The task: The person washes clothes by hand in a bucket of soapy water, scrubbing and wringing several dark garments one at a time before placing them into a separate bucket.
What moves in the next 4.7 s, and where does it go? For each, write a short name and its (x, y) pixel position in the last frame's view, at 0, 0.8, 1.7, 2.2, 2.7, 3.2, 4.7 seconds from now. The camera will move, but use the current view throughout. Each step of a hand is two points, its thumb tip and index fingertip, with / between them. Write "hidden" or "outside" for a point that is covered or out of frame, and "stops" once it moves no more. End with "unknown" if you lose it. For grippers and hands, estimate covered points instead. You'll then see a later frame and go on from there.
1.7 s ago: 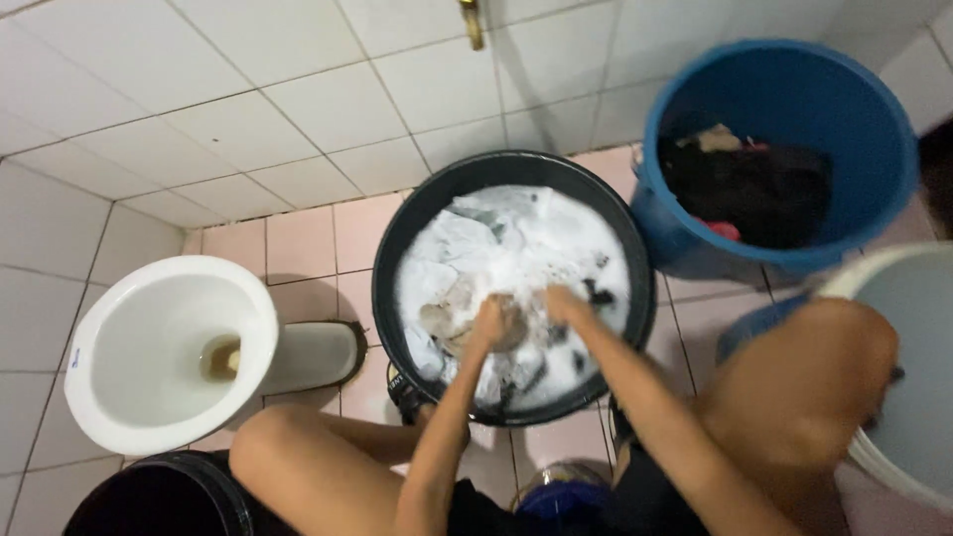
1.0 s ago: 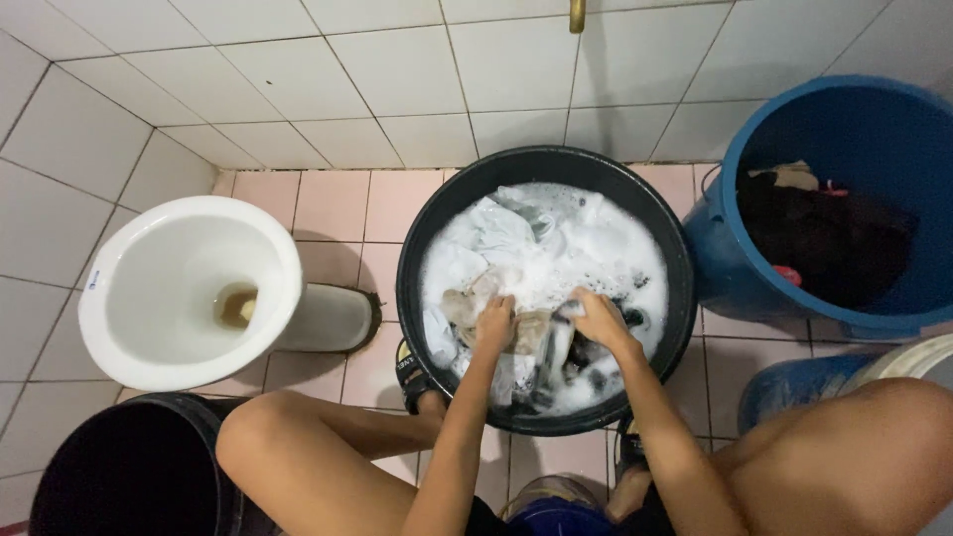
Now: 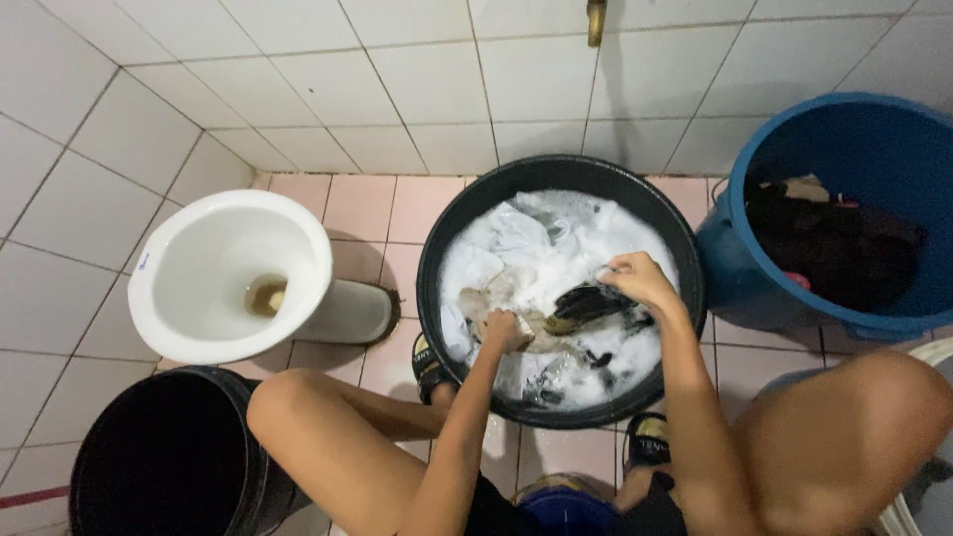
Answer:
dark garment with olive waistband: (590, 305) (592, 301) (558, 282) (589, 260) (551, 282) (559, 299) (542, 284)
small pale soap bar: (569, 317) (648, 322) hidden hidden hidden hidden hidden
left hand: (532, 333)/(512, 317) (585, 316)/(587, 303) (573, 283)/(576, 280) (541, 249)/(583, 252) (550, 282)/(550, 290) (552, 285)/(562, 291) (562, 282)/(561, 306)
right hand: (603, 279)/(611, 268) (660, 291)/(651, 293) (573, 269)/(555, 266) (604, 276)/(587, 266) (558, 267)/(557, 253) (584, 277)/(580, 274) (556, 278)/(546, 269)

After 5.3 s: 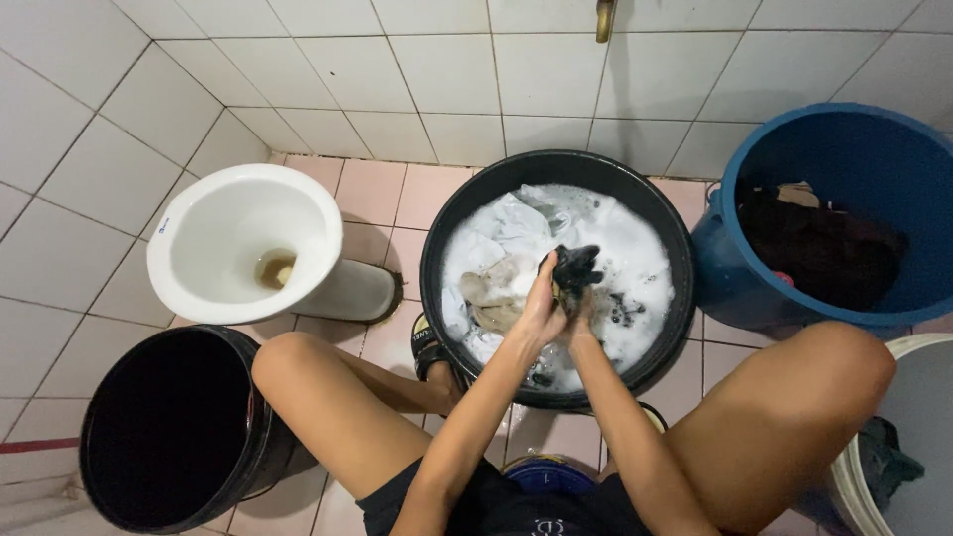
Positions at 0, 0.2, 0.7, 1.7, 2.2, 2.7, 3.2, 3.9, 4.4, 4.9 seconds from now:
dark garment with olive waistband: (573, 274) (571, 278) (553, 293) (515, 285) (554, 306) (533, 298) (534, 340) (523, 307) (549, 281) (556, 324)
left hand: (552, 256)/(577, 257) (566, 264)/(584, 271) (560, 295)/(563, 293) (528, 275)/(539, 286) (547, 282)/(567, 294) (561, 288)/(542, 267) (539, 336)/(541, 335) (520, 266)/(525, 265) (545, 246)/(556, 263) (576, 267)/(576, 280)
right hand: (581, 270)/(569, 259) (583, 271)/(566, 258) (568, 275)/(566, 262) (537, 287)/(532, 276) (571, 283)/(554, 284) (556, 282)/(534, 268) (558, 286)/(550, 294) (547, 294)/(537, 294) (534, 266)/(539, 274) (592, 274)/(586, 277)

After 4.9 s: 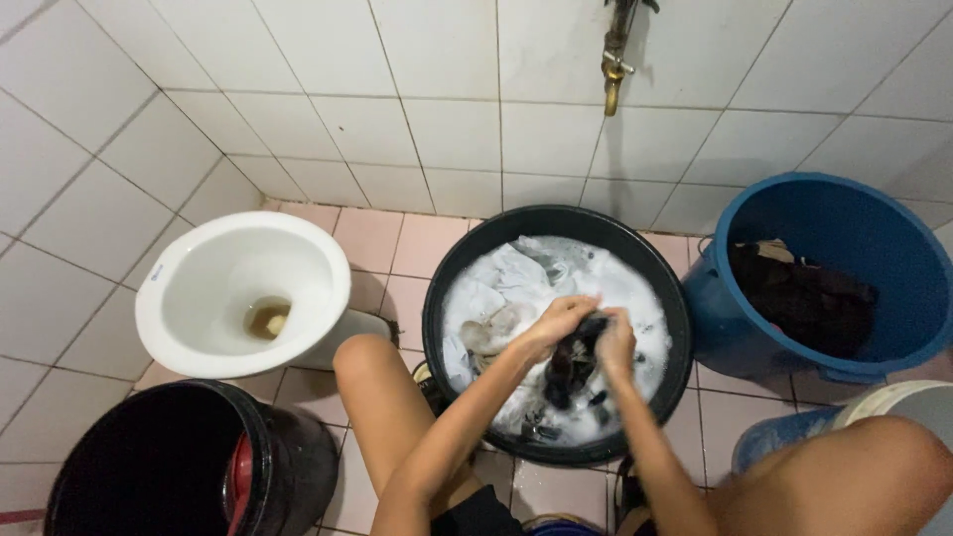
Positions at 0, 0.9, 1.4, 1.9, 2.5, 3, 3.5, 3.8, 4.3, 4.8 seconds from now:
dark garment with olive waistband: (573, 357) (587, 317) (551, 358) (588, 332) (572, 320) (587, 333) (580, 330) (580, 334) (593, 312) (577, 327)
left hand: (593, 301)/(593, 314) (561, 271)/(574, 284) (563, 293)/(583, 307) (581, 291)/(588, 301) (571, 295)/(584, 309) (593, 297)/(595, 305) (579, 294)/(590, 296) (580, 299)/(592, 309) (582, 291)/(602, 293) (554, 294)/(571, 290)
right hand: (606, 309)/(600, 312) (610, 306)/(603, 295) (566, 294)/(571, 298) (619, 332)/(605, 327) (567, 296)/(571, 308) (606, 305)/(596, 310) (558, 309)/(564, 319) (547, 307)/(558, 314) (629, 283)/(597, 290) (605, 311)/(598, 308)

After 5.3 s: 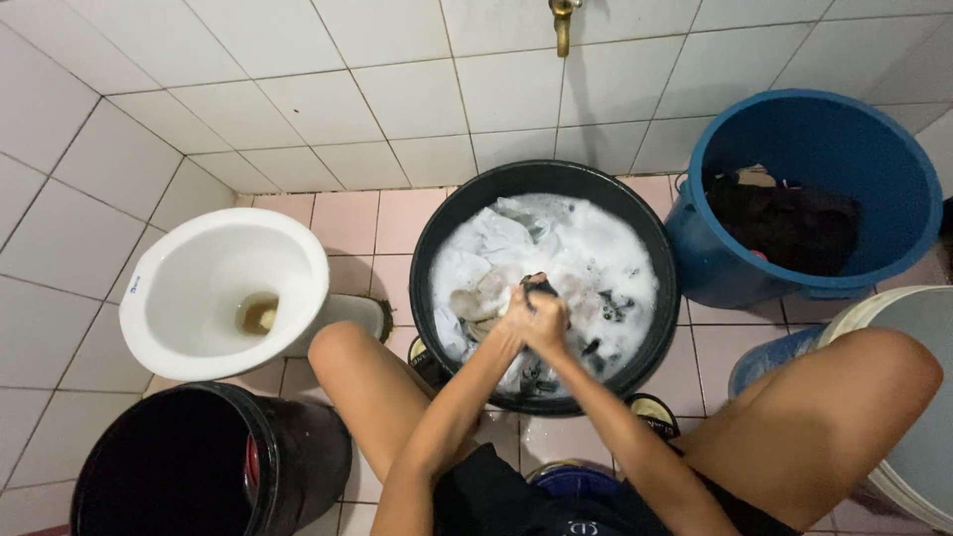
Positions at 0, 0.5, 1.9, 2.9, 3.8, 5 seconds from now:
dark garment with olive waistband: (538, 295) (549, 304) (557, 283) (550, 314) (534, 337) (549, 296)
left hand: (545, 274)/(565, 278) (559, 292)/(558, 285) (531, 232)/(542, 239) (544, 258)/(553, 270) (519, 257)/(533, 263) (533, 259)/(554, 264)
right hand: (521, 289)/(534, 303) (549, 275)/(552, 285) (585, 262)/(581, 269) (522, 247)/(539, 266) (512, 255)/(513, 257) (526, 225)/(540, 231)

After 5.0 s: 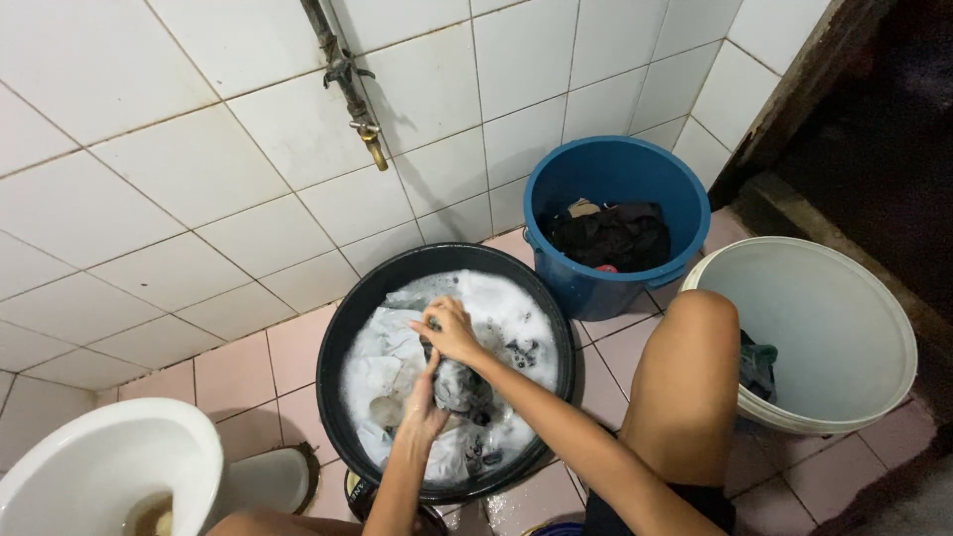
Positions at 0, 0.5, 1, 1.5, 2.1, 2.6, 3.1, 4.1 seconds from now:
dark garment with olive waistband: (457, 380) (430, 359) (472, 411) (451, 381) (446, 398) (442, 408) (430, 378) (437, 394)
left hand: (430, 351)/(452, 348) (381, 354)/(404, 339) (428, 371)/(449, 364) (447, 376)/(415, 362) (428, 355)/(440, 355) (428, 355)/(449, 362) (387, 349)/(395, 353) (411, 353)/(430, 350)
right hand: (412, 323)/(428, 323) (459, 342)/(456, 339) (423, 368)/(433, 374) (428, 355)/(435, 358) (442, 375)/(439, 369) (413, 379)/(421, 381) (479, 358)/(477, 362) (433, 363)/(432, 360)

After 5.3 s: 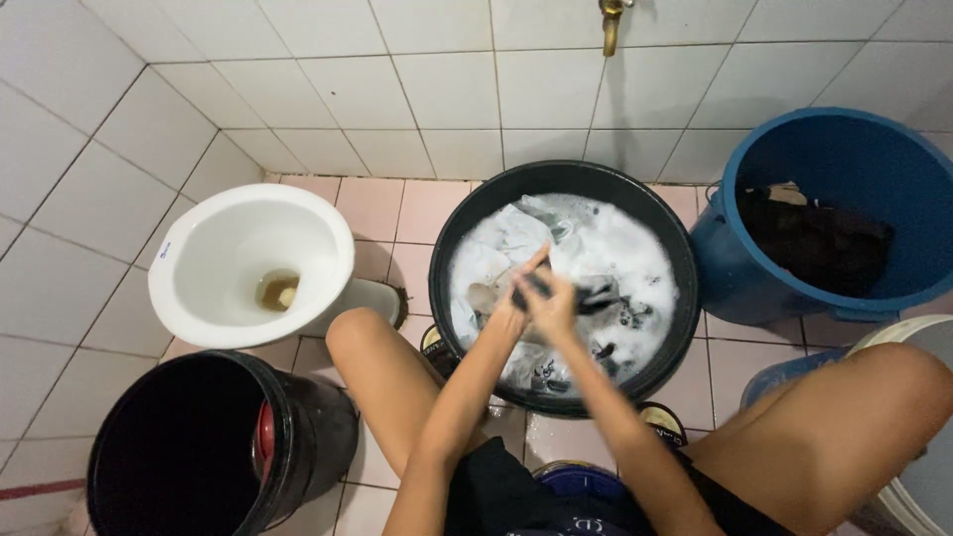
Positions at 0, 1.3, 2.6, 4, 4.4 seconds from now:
dark garment with olive waistband: (558, 293) (550, 299) (543, 310) (547, 311) (538, 312)
left hand: (534, 250)/(551, 256) (537, 252)/(553, 260) (546, 273)/(554, 272) (540, 256)/(546, 267) (543, 259)/(548, 280)
right hand: (531, 277)/(533, 269) (549, 271)/(554, 272) (542, 266)/(547, 267) (524, 276)/(529, 269) (527, 277)/(535, 276)

